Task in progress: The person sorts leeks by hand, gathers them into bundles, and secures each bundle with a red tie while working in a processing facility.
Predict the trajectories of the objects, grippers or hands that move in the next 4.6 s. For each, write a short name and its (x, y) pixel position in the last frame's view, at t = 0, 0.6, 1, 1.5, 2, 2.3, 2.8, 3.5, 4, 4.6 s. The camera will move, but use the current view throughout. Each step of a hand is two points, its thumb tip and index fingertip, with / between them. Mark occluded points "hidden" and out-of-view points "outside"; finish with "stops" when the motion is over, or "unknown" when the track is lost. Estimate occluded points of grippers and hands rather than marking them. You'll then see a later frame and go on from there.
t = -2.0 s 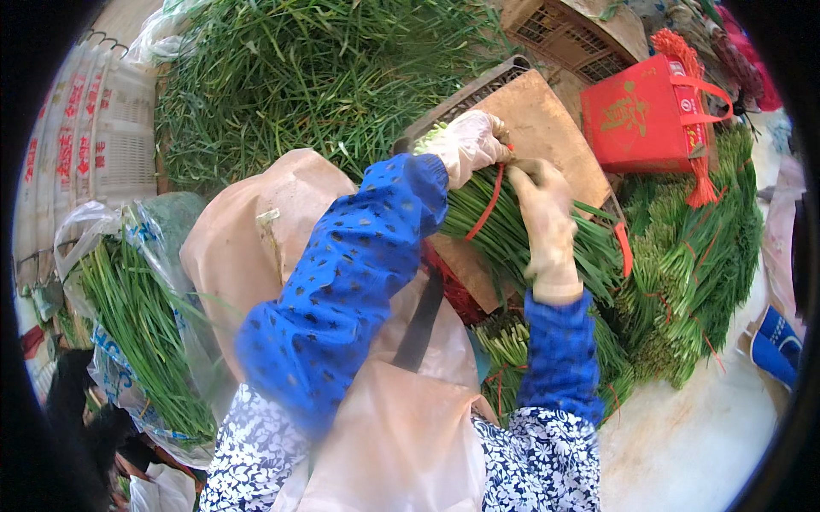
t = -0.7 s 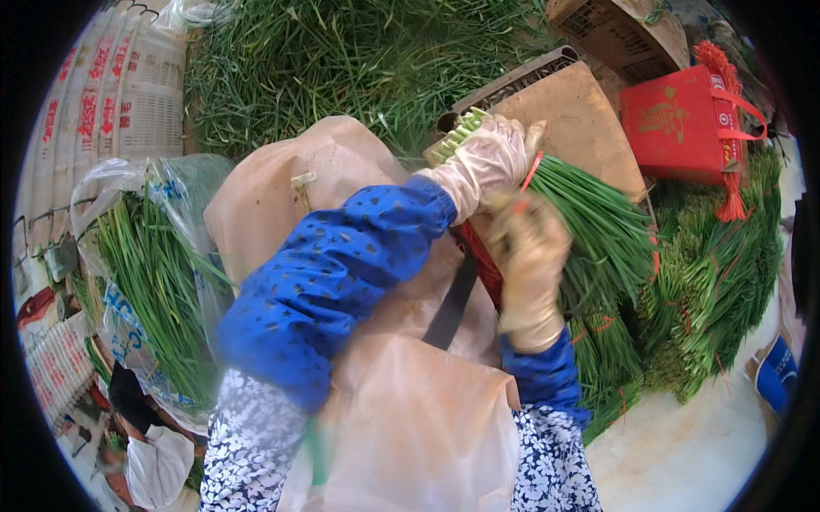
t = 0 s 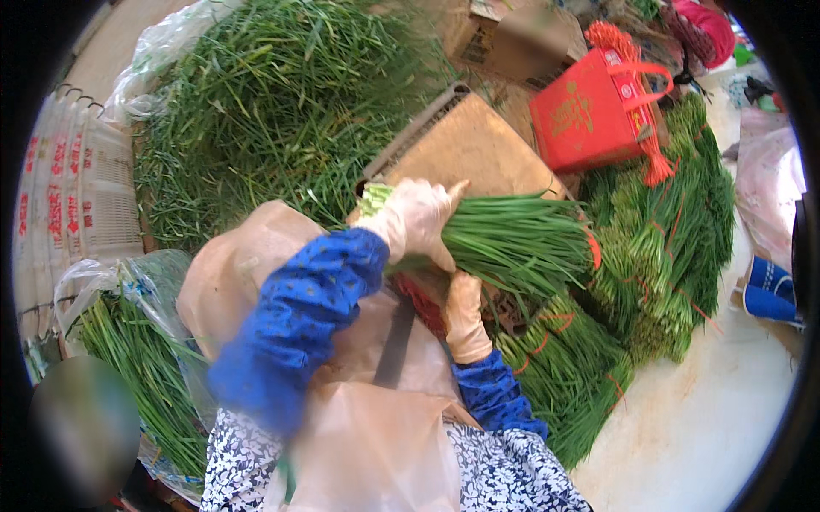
bundle of trimmed green leeks: (493, 237) (520, 173) (512, 216) (421, 213) (476, 225) (485, 214) (477, 263) (492, 272) (567, 256) (556, 256)
red plastic tie: hidden hidden hidden (453, 222) (463, 204) (444, 205) hidden hidden (496, 251) (457, 240)
left hand: (445, 265)/(463, 177) (475, 206)/(466, 115) (478, 244)/(449, 135) (442, 206)/(458, 161) (436, 238)/(437, 140) (415, 202)/(421, 152) (459, 224)/(470, 196) (451, 249)/(459, 220) (452, 234)/(494, 176) (441, 235)/(489, 180)
right hand: (433, 260)/(420, 252) (486, 219)/(491, 196) (481, 244)/(487, 222) (465, 233)/(463, 229) (488, 138)/(481, 149) (455, 142)/(447, 149) (477, 211)/(469, 218) (490, 236)/(485, 236) (493, 262)/(488, 263) (449, 274)/(445, 272)

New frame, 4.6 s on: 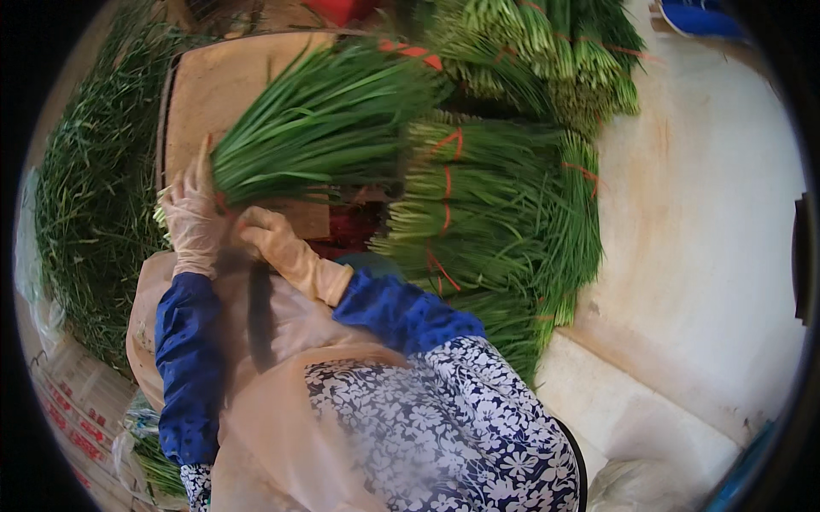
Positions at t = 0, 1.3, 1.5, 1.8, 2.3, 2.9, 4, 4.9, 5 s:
bundle of trimmed green leeks: (295, 134) (290, 98) (285, 100) (286, 136) (520, 274) (559, 261) (385, 282) hidden hidden
red plastic tie: (223, 202) (216, 189) (200, 195) (215, 222) (483, 263) (531, 328) hidden hidden hidden
left hand: (231, 199)/(206, 137) (221, 201)/(227, 162) (212, 207)/(213, 162) (240, 233)/(237, 183) (457, 287)/(481, 223) (70, 275)/(64, 270) (184, 289)/(181, 254) (325, 260)/(333, 250) (324, 261)/(331, 252)
right hand: (241, 230)/(236, 233) (262, 188)/(271, 119) (266, 261)/(260, 188) (288, 240)/(302, 140) (552, 277)/(557, 243) (565, 307)/(593, 292) (339, 232)/(346, 227) (359, 213)/(362, 221) (365, 189)/(365, 200)

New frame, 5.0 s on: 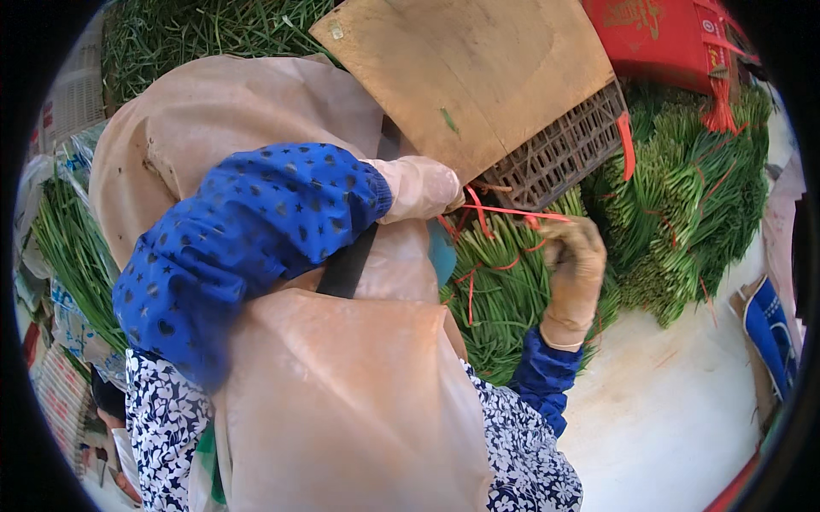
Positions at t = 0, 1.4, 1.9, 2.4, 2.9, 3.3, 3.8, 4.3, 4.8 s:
red plastic tie: (497, 210) (429, 22) (413, 31) (386, 49) stops
loose bunch of green leeks: hidden hidden (88, 260) (87, 242) (58, 306) (77, 277) (96, 275) hidden hidden
left hand: (429, 207)/(440, 207) (120, 339)/(103, 313) (66, 234)/(47, 257) (66, 244)/(48, 245) unknown
right hand: (567, 224)/(556, 229) (497, 48)/(488, 2) (83, 228)/(91, 204) (60, 226)/(77, 202) (54, 318)/(42, 253) (57, 223)/(65, 196) (72, 256)/(68, 216) unknown

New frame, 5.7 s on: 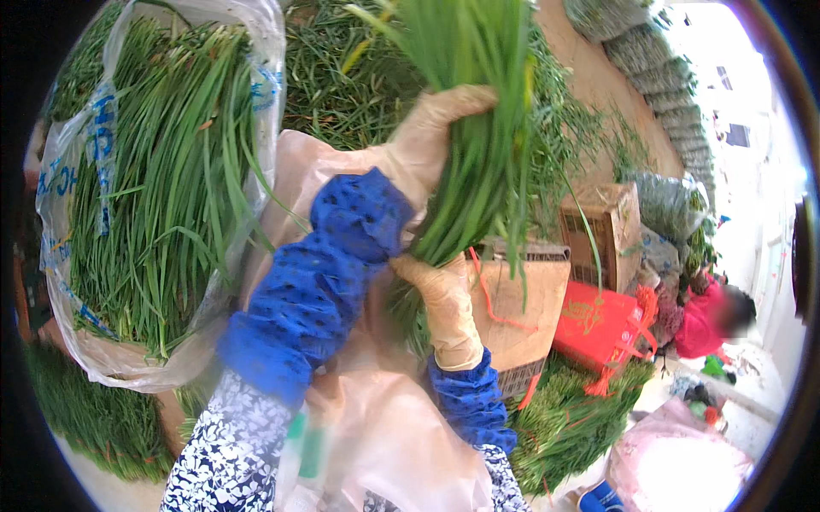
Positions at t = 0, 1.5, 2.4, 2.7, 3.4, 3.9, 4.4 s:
loose bunch of green leeks: (474, 141) (395, 161) (341, 281) (336, 289) (334, 296) (343, 305) (345, 300)
left hand: (473, 90)/(504, 86) (444, 162)/(449, 171) (285, 392)/(295, 348) (278, 388)/(288, 353) (268, 384)/(273, 379) (271, 388)/(278, 380) (276, 394)/(287, 374)
right hand: (397, 263)/(413, 228) (420, 190)/(429, 176) (455, 156)/(427, 143) (497, 141)/(487, 141) (420, 119)/(435, 95) (331, 134)/(296, 119) (429, 96)/(443, 74)

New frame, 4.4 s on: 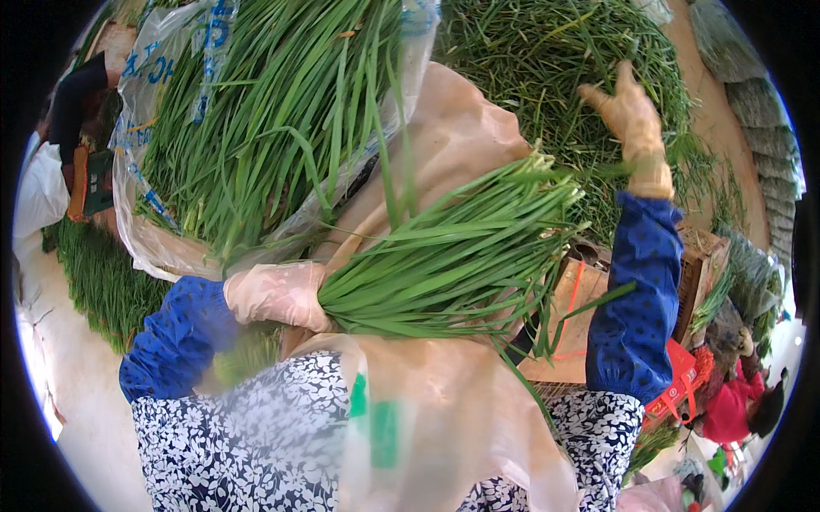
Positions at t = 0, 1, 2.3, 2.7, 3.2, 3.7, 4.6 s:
loose bunch of green leeks: (448, 256) (446, 198) (432, 195) (442, 198) (442, 198) (432, 193) (420, 162)
left hand: (341, 332)/(360, 315) (338, 288)/(351, 259) (341, 285)/(361, 244) (352, 284)/(367, 233) (348, 283)/(359, 245) (340, 274)/(351, 246) (312, 273)/(327, 251)
right hand: (578, 78)/(591, 62) (613, 174)/(639, 160) (499, 143)/(514, 136) (554, 122)/(565, 122) (552, 135)/(566, 101) (509, 167)/(513, 144) (497, 203)/(544, 152)

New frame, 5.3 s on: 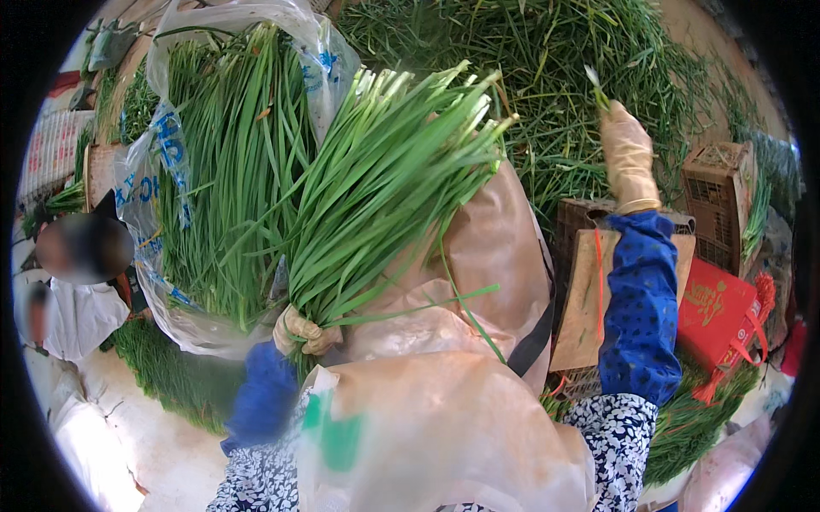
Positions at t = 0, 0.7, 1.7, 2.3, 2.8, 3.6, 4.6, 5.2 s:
loose bunch of green leeks: (378, 186) (378, 196) (377, 204) (392, 201) (391, 201) (387, 122) (435, 210) (436, 219)
left hand: (315, 333)/(338, 325) (313, 320)/(342, 316) (326, 332)/(355, 304) (330, 329)/(361, 296) (331, 334)/(357, 302) (303, 271)/(337, 194) (321, 288)/(382, 242) (331, 278)/(389, 244)
right hand: (597, 108)/(605, 115) (483, 186)/(507, 119) (438, 113)/(419, 99) (618, 112)/(615, 115) (503, 147)/(509, 134) (533, 129)/(538, 125) (575, 129)/(587, 98) (534, 157)/(529, 149)

